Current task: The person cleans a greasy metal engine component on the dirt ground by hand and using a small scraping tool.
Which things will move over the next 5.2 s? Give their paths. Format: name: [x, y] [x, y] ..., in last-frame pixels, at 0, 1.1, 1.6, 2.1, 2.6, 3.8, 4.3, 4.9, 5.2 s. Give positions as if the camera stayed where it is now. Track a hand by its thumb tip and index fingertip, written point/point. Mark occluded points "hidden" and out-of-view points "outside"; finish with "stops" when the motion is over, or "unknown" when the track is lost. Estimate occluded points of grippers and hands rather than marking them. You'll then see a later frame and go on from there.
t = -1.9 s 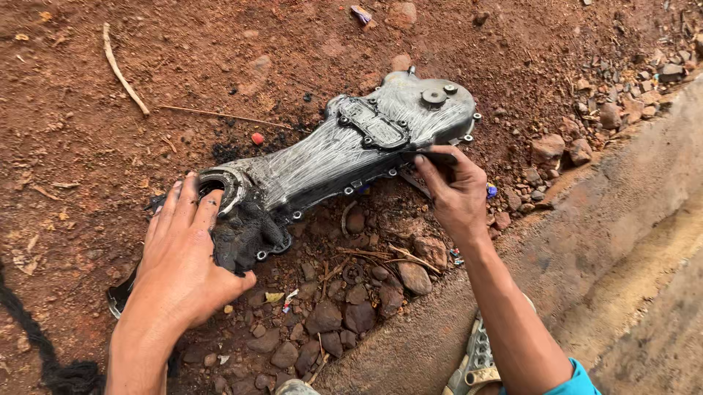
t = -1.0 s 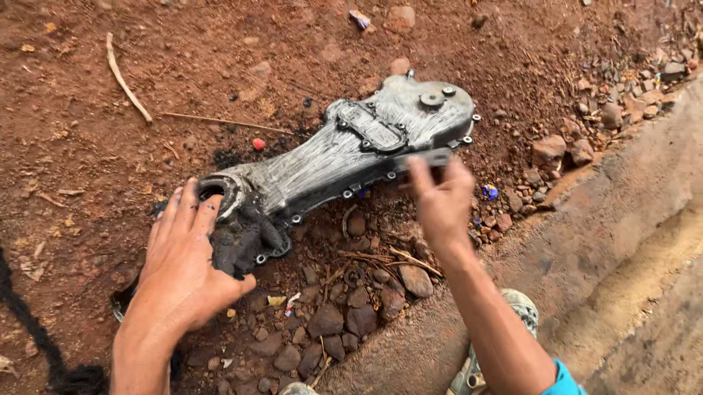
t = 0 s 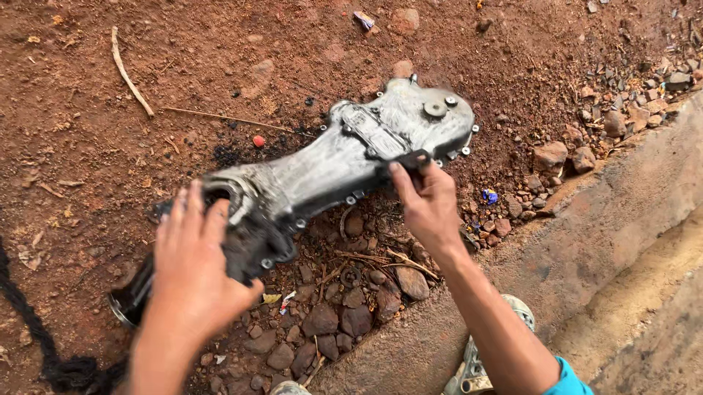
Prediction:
greasy gray metal engine casing: [308, 181] [315, 206] [315, 208] [315, 206] [315, 202] [318, 203] [324, 199] [353, 175] [341, 182]
small flat metal scraper: [406, 162] [427, 180] [419, 181] [399, 153] [391, 154] [391, 196] [368, 218] [349, 233] [339, 241]
left hand: [258, 284]/[221, 197] [288, 308]/[255, 241] [281, 306]/[256, 245] [287, 306]/[257, 244] [285, 305]/[257, 244] [269, 309]/[254, 232] [288, 302]/[251, 230] [315, 295]/[250, 224] [328, 275]/[253, 227]
right hand: [394, 171]/[390, 176] [416, 183]/[412, 188] [406, 175]/[406, 189] [394, 160]/[392, 166] [390, 162]/[399, 168] [370, 205]/[368, 207] [350, 230]/[350, 229] [365, 257]/[346, 238] [346, 259]/[333, 236]

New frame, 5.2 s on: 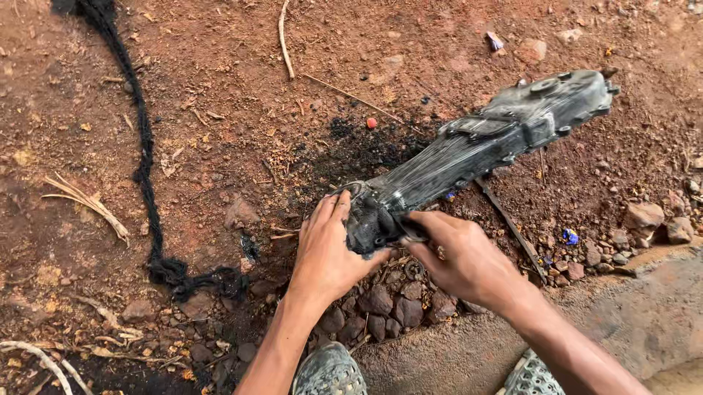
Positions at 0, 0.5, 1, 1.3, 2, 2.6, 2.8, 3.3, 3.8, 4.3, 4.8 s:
small flat metal scraper: [411, 228] [407, 219] hidden hidden hidden [398, 218] hidden hidden hidden hidden hidden
right hand: [412, 245]/[406, 222] [415, 231]/[414, 218] [399, 239]/[398, 226] [399, 235]/[400, 224] [385, 221]/[390, 213] [411, 224]/[408, 226] [402, 214]/[402, 211] [385, 225]/[386, 213] [396, 224]/[394, 216] [390, 223]/[387, 214] [391, 215]/[390, 212]

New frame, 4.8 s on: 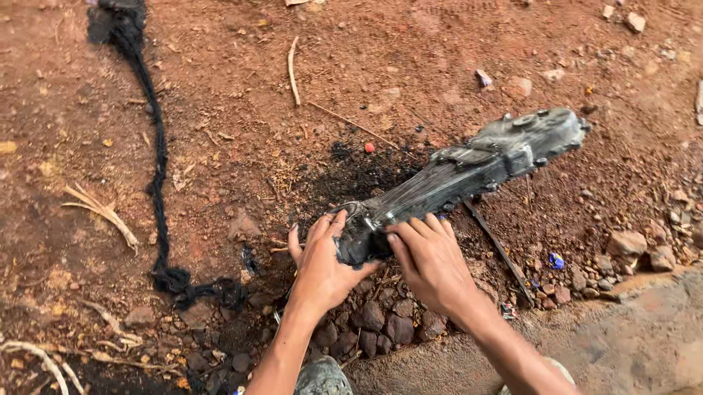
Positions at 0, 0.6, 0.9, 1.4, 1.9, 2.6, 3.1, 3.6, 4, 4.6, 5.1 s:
small flat metal scraper: hidden hidden hidden hidden [362, 267] [349, 274] [351, 274] [361, 251] [376, 234] [398, 209] [383, 221]
left hand: [378, 271]/[338, 215] [379, 267]/[340, 213] [378, 267]/[340, 212] [374, 272]/[336, 213] [368, 280]/[343, 213] [346, 280]/[341, 216] [342, 283]/[340, 216] [348, 274]/[339, 219] [335, 289]/[345, 220] [379, 283]/[332, 218] [379, 287]/[332, 226]
right hand: [391, 235]/[391, 233] [393, 258]/[388, 241] [395, 259]/[389, 241] [389, 266]/[385, 249] [367, 274]/[375, 267] [350, 281]/[357, 270] [349, 288]/[361, 273] [354, 280]/[364, 268] [363, 250]/[372, 245] [390, 211]/[390, 219] [382, 217]/[383, 223]

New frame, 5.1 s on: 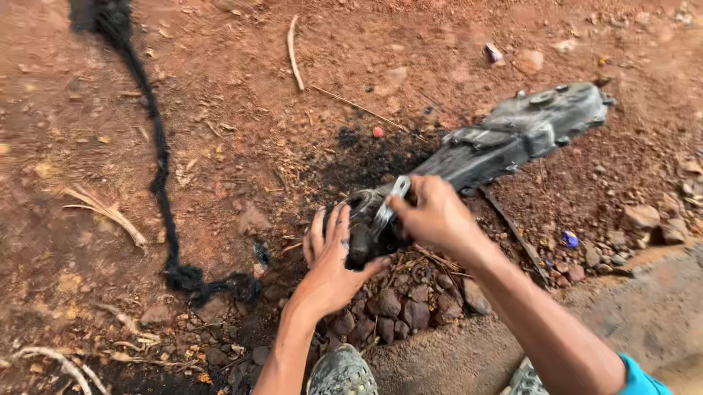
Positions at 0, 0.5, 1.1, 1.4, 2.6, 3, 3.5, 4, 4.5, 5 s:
greasy gray metal engine casing: [435, 176] [443, 173] [436, 175] [437, 179] [425, 178] [428, 179] [425, 168] [425, 168] [417, 210] [426, 216]
small flat metal scraper: [392, 202] [401, 203] [395, 209] [396, 214] hidden hidden [398, 194] [388, 207] [476, 228] [437, 229]
left hand: [391, 268]/[340, 210] [378, 259]/[348, 204] [359, 253]/[341, 211] [358, 250]/[342, 210] [350, 249]/[346, 220] [355, 247]/[348, 216] [356, 244]/[352, 213] [357, 244]/[349, 211] [332, 293]/[328, 243] [364, 311]/[308, 243]
right hand: [391, 199]/[393, 204] [399, 203]/[397, 213] [395, 208]/[389, 214] [391, 226]/[386, 222] [378, 277]/[379, 253] [378, 271]/[378, 256] [394, 202]/[384, 193] [400, 220]/[395, 216] [471, 247]/[458, 232] [435, 244]/[419, 229]

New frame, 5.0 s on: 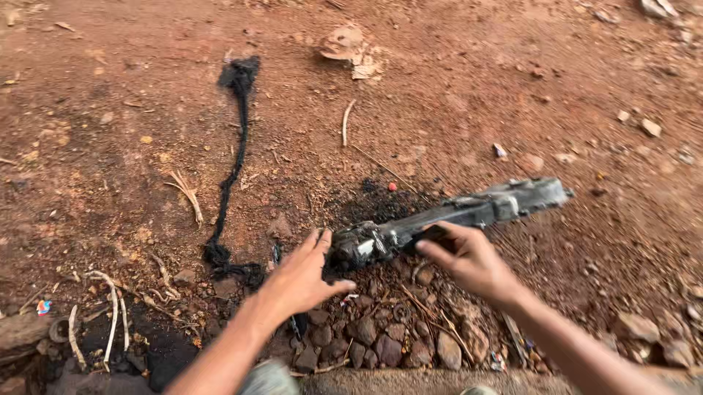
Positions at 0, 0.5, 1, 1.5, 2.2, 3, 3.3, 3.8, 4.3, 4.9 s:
greasy gray metal engine casing: [426, 226] [441, 184] [433, 180] [437, 182] [434, 185] [441, 185] [439, 180] [429, 177] [419, 177] [423, 177]
small flat metal scraper: [432, 236] [399, 192] [380, 205] [378, 207] [381, 201] [354, 205] [371, 185] [378, 171] [389, 187] [400, 207]
left hand: [356, 288]/[328, 226] [386, 241]/[344, 195] [381, 233]/[342, 194] [373, 233]/[340, 191] [374, 232]/[342, 193] [380, 240]/[345, 189] [379, 240]/[335, 192] [384, 226]/[334, 184] [380, 223]/[332, 184] [383, 225]/[339, 192]
right hand: [426, 245]/[418, 234] [402, 199]/[394, 196] [386, 213]/[384, 211] [384, 216]/[386, 211] [383, 213]/[386, 208] [370, 216]/[358, 210] [379, 196]/[379, 184] [379, 178]/[379, 171] [401, 206]/[397, 195] [401, 207]/[397, 197]

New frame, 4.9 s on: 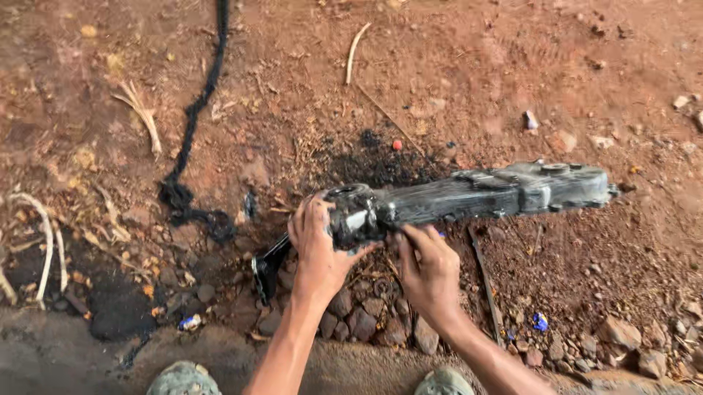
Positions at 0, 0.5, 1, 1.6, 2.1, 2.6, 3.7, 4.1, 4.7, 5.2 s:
greasy gray metal engine casing: [432, 202] [430, 202] [430, 202] [419, 205] [420, 206] [416, 207] [417, 210] [414, 209] [415, 206] [416, 203]
small flat metal scraper: [400, 233] [407, 221] [394, 224] [424, 236] [391, 245] [414, 250] [402, 249] [397, 243] [399, 237] [402, 235]
left hand: [376, 247]/[332, 201] [376, 251]/[326, 194] [374, 250]/[323, 196] [380, 262]/[335, 217] [371, 259]/[339, 226] [372, 259]/[338, 229] [373, 264]/[339, 228] [374, 267]/[338, 230] [370, 263]/[337, 225] [371, 257]/[339, 223]
right hand: [400, 233]/[398, 219] [406, 227]/[404, 213] [394, 231]/[396, 223] [419, 230]/[415, 228] [390, 251]/[393, 245] [406, 245]/[408, 243] [398, 256]/[400, 255] [393, 245]/[397, 244] [396, 235]/[410, 235] [391, 230]/[398, 231]

